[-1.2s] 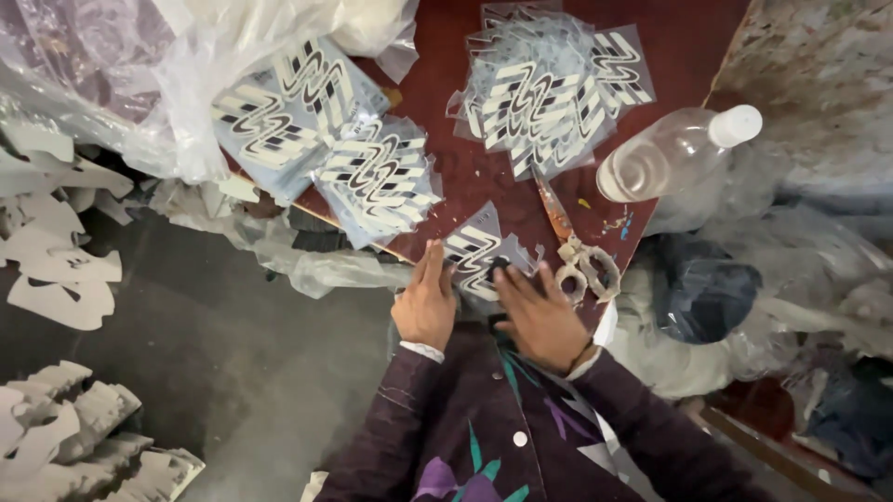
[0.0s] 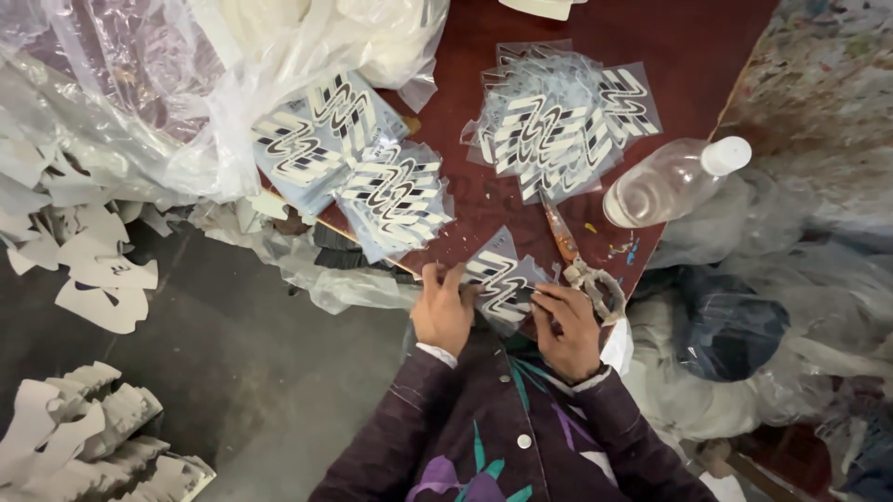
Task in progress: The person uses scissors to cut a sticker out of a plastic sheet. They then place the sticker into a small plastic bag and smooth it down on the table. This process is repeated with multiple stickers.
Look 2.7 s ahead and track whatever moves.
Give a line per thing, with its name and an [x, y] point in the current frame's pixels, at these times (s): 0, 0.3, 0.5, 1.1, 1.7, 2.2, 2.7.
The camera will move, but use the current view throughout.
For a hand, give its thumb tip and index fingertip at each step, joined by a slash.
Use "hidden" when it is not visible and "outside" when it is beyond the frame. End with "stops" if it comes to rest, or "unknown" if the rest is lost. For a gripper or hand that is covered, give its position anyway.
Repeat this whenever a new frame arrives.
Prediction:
small black wiping cloth: hidden hidden hidden hidden [504, 292] [502, 287] [520, 274]
left hand: [475, 281]/[462, 265] [474, 284]/[467, 268] [472, 288]/[467, 268] [462, 275]/[454, 272] [473, 303]/[459, 272] [479, 308]/[453, 260] [470, 305]/[452, 260]
right hand: [536, 305]/[537, 295] [536, 305]/[538, 296] [536, 304]/[537, 295] [540, 309]/[542, 299] [521, 296]/[530, 266] [472, 354]/[480, 280] [478, 342]/[494, 265]

